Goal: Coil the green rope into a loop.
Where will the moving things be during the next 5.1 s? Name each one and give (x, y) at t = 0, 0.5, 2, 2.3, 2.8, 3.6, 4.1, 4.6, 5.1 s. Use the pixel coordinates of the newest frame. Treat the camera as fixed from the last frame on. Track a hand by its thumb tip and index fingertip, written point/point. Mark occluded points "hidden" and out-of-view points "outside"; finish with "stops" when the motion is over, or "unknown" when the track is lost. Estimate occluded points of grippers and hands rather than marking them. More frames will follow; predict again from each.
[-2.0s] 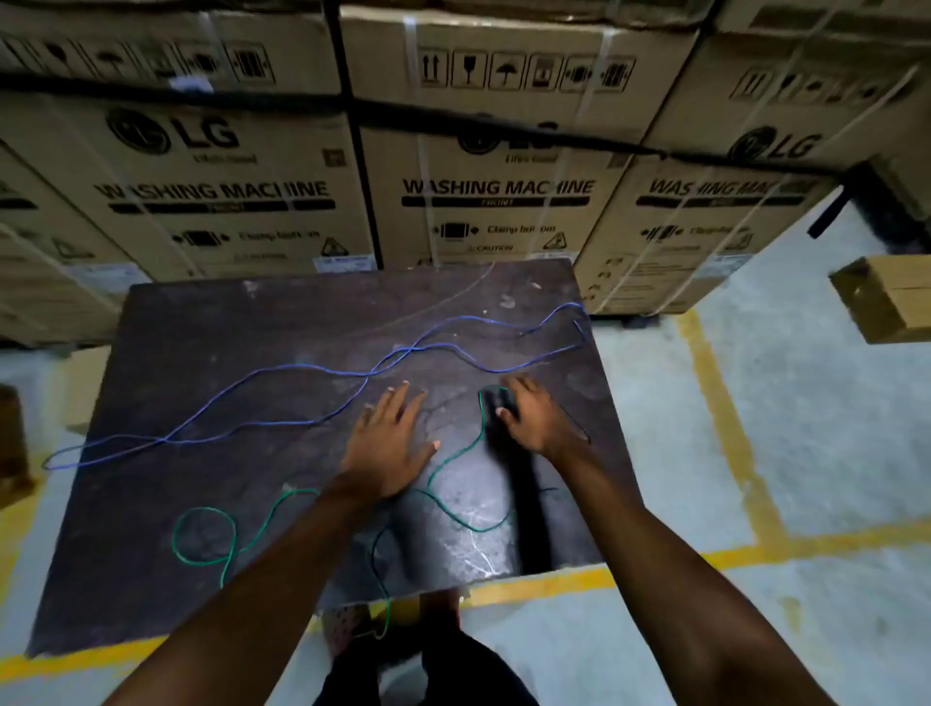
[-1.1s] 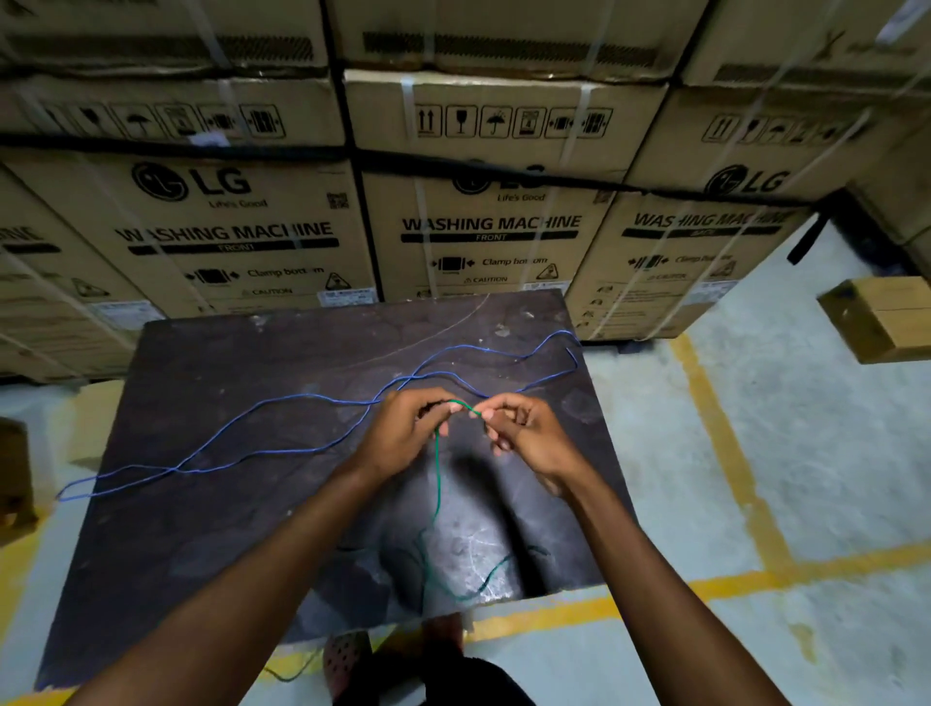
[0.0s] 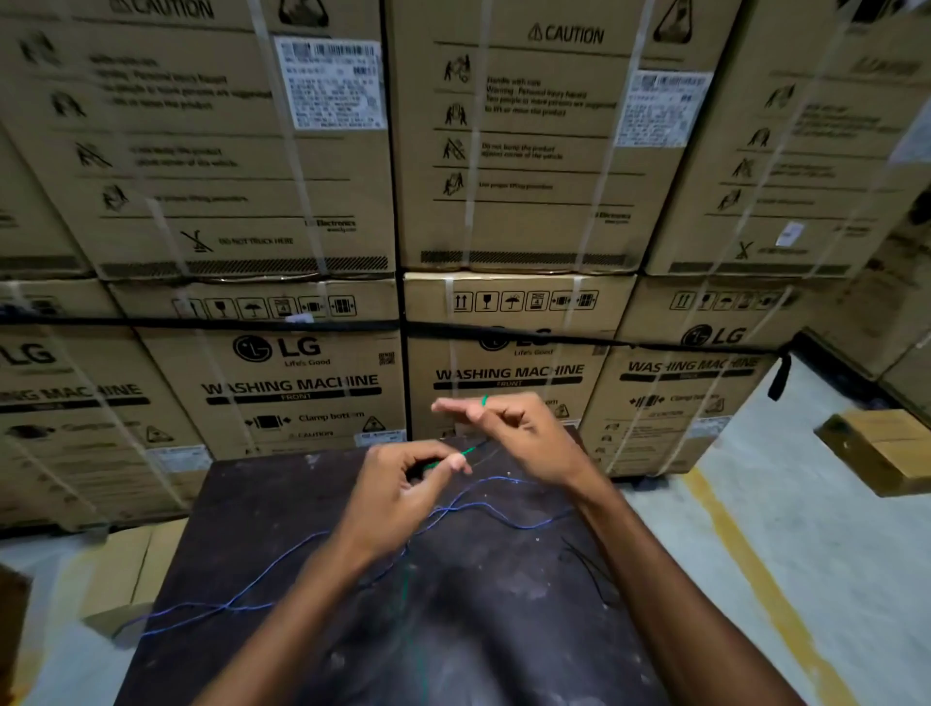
green rope: (407, 560) (453, 421) (387, 248) (392, 241) (354, 273) (361, 291) (352, 313) (362, 258) (345, 310)
left hand: (464, 457)/(471, 473) (447, 382)/(443, 387) (386, 294)/(403, 298) (383, 333)/(399, 356) (343, 220)/(345, 227) (361, 330)/(370, 343) (334, 276)/(338, 280) (374, 368)/(393, 390) (315, 235)/(318, 241)
right hand: (470, 406)/(446, 402) (452, 427)/(417, 458) (399, 213)/(347, 211) (397, 194)/(358, 188) (360, 252)/(332, 294) (377, 270)/(349, 285) (358, 286)/(322, 316) (379, 230)/(342, 228) (357, 284)/(326, 320)

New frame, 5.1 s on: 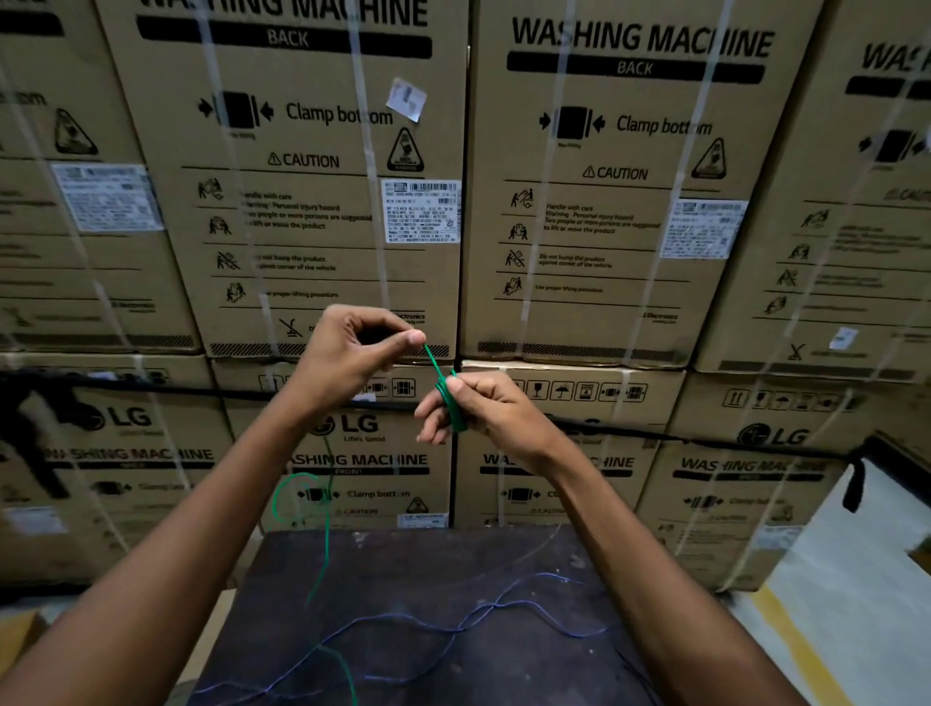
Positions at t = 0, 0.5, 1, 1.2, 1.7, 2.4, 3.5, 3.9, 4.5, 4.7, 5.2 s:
green rope: (451, 403) (473, 342) (451, 399) (457, 396) (469, 351) (461, 354) (461, 338) (433, 379) (462, 324) (454, 337) (428, 374)
left hand: (423, 340)/(423, 343) (457, 428)/(466, 454) (418, 352)/(422, 353) (427, 343)/(426, 352) (449, 403)/(450, 422) (428, 360)/(428, 352) (439, 418)/(443, 437) (404, 313)/(406, 316) (446, 410)/(458, 428) (440, 404)/(450, 410) (412, 305)/(414, 315)
right hand: (451, 379)/(422, 408) (479, 320)/(446, 315) (451, 382)/(428, 405) (456, 372)/(425, 399) (478, 325)/(437, 328) (462, 353)/(444, 358) (468, 326)/(446, 318) (436, 357)/(407, 378) (474, 302)/(445, 296) (461, 323)/(440, 315) (430, 347)/(396, 363)

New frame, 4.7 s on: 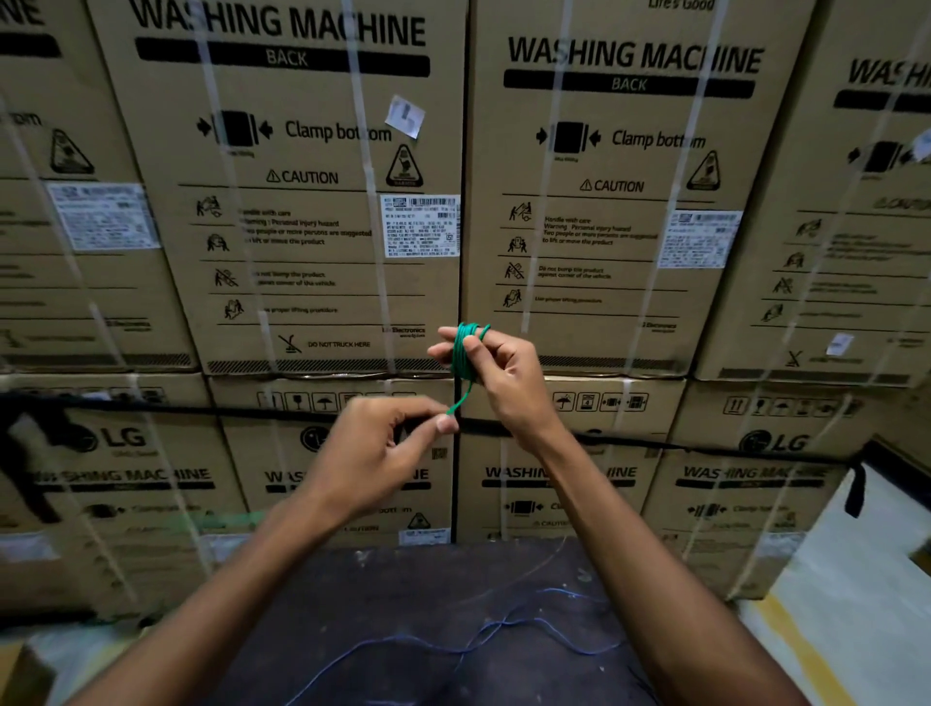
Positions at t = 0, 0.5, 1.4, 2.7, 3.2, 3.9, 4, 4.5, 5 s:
green rope: (464, 354) (439, 392) (462, 369) (461, 378) (460, 369) (473, 356) (468, 363) (448, 420) (446, 438)
left hand: (452, 422)/(462, 428) (421, 323)/(424, 333) (428, 346)/(422, 379) (426, 368)/(431, 378) (439, 360)/(455, 373) (469, 444)/(462, 446) (462, 449)/(458, 444) (430, 394)/(430, 388) (426, 423)/(423, 417)
right hand: (470, 339)/(447, 332) (441, 366)/(406, 382) (467, 357)/(444, 358) (461, 369)/(438, 372) (468, 347)/(426, 357) (485, 334)/(450, 336) (479, 342)/(447, 349) (442, 393)/(419, 416) (439, 423)/(420, 446)

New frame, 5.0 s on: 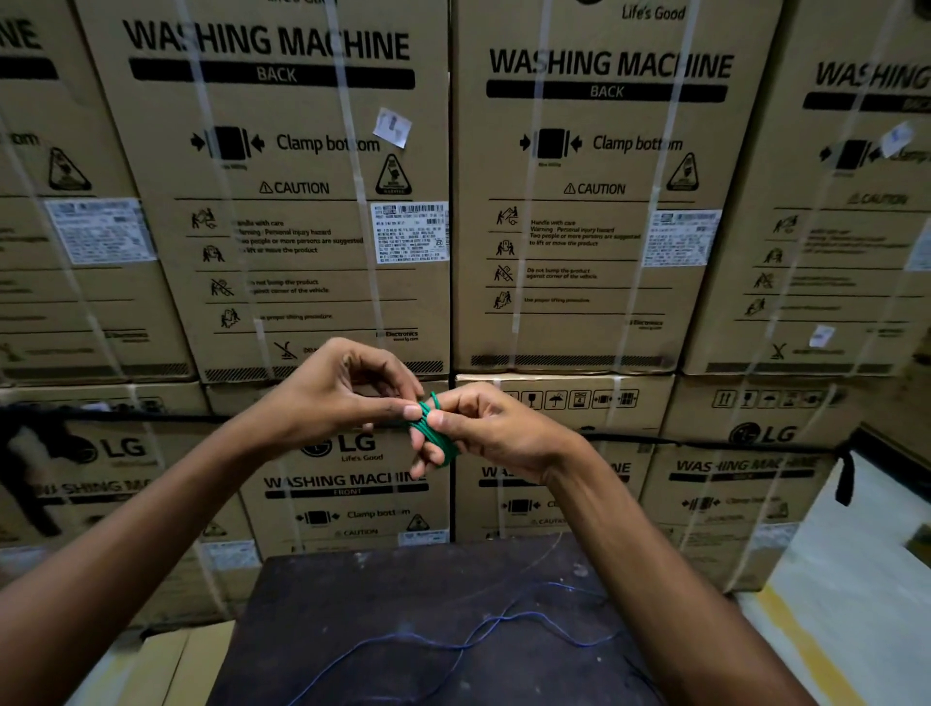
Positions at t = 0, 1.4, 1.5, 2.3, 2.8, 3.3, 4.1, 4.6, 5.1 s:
green rope: (433, 429) (384, 416) (381, 418) (365, 460) (351, 479) (349, 503) (452, 509) (504, 504) (519, 506)
left hand: (414, 416)/(412, 410) (376, 396)/(374, 390) (375, 398)/(373, 392) (357, 439)/(355, 431) (338, 453)/(341, 445) (339, 486)/(341, 473) (439, 491)/(447, 481) (500, 483)/(499, 504) (511, 486)/(524, 499)
right hand: (427, 416)/(410, 439) (401, 401)/(400, 401) (393, 408)/(397, 403) (374, 433)/(371, 436) (362, 456)/(361, 452) (360, 481)/(357, 475) (460, 492)/(456, 486) (508, 486)/(506, 482) (525, 485)/(521, 481)

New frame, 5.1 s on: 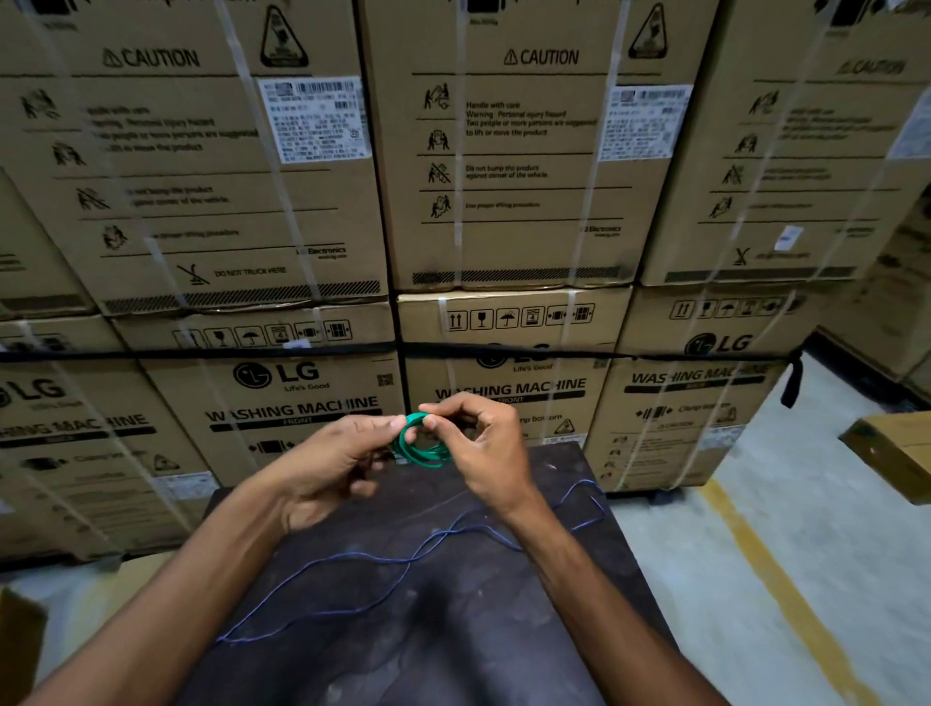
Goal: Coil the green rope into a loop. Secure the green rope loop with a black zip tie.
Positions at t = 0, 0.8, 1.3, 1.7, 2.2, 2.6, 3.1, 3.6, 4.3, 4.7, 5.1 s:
green rope: (423, 441) (470, 469) (526, 567) (531, 600) (532, 605) (524, 603) (516, 609) (514, 618) (509, 548) (499, 544) (486, 552)
black zip tie: hidden (580, 578) (580, 578) (580, 578) (580, 578) (557, 576) (551, 586) (554, 577) (533, 510) (513, 509) (490, 540)
black zip tie: hidden (595, 576) (595, 576) (587, 563) (584, 552) (603, 572) stops
left hand: (410, 422)/(429, 434) (455, 455)/(468, 472) (511, 556)/(522, 564) (515, 590)/(530, 594) (515, 598)/(527, 602) (508, 595)/(519, 596) (500, 597)/(509, 599) (495, 606)/(503, 608) (497, 530)/(502, 547) (479, 525)/(491, 535) (479, 527)/(475, 549)
right hand: (432, 418)/(428, 414) (544, 444)/(529, 435) (605, 564)/(597, 559) (608, 591)/(597, 591) (606, 608)/(582, 587) (554, 565)/(546, 560) (541, 571)/(540, 566) (538, 568)/(536, 564) (522, 493)/(521, 485) (498, 495)/(497, 486) (474, 509)/(475, 502)

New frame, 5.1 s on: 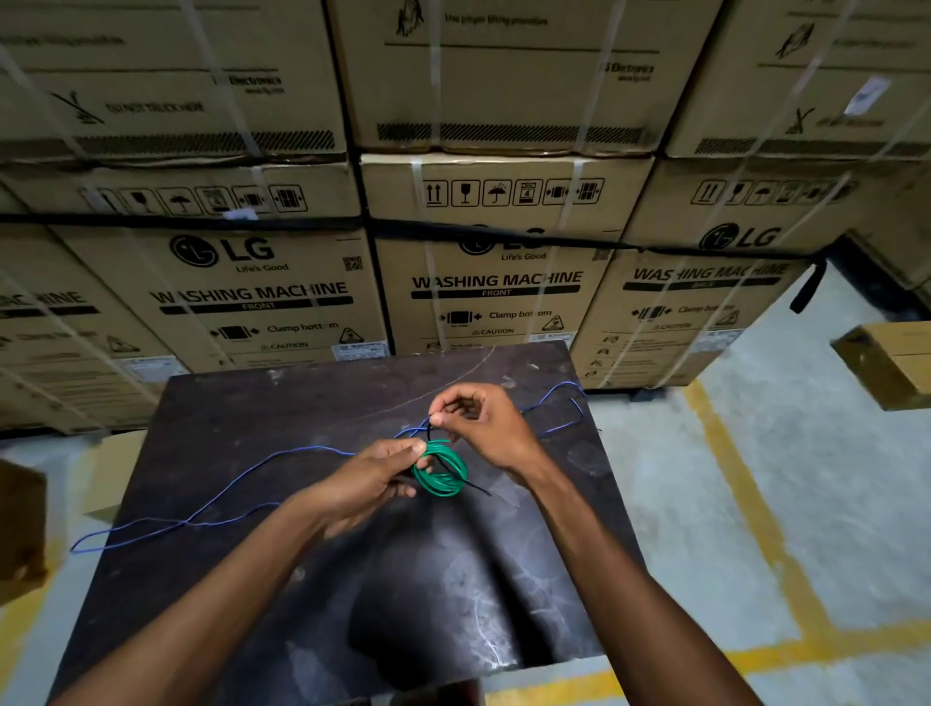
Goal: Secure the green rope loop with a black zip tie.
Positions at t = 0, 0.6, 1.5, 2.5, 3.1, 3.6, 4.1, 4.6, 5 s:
green rope: (441, 469) (420, 459) (418, 457) (422, 462) (424, 475) (423, 468) (429, 465) (425, 461) (428, 453)
black zip tie: (441, 463) (413, 455) (407, 456) (415, 461) (422, 470) (416, 457) (429, 436) (411, 425) (403, 419)
left hand: (433, 443)/(430, 464) (414, 436)/(420, 461) (409, 438)/(408, 458) (417, 437)/(415, 459) (420, 449)/(419, 466) (412, 444)/(423, 454) (417, 439)/(432, 444) (417, 433)/(429, 440) (421, 422)/(435, 431)
right hand: (433, 420)/(434, 413) (423, 427)/(422, 423) (425, 430)/(419, 428) (418, 438)/(422, 426) (425, 450)/(429, 438) (453, 431)/(442, 418) (438, 443)/(436, 439) stops

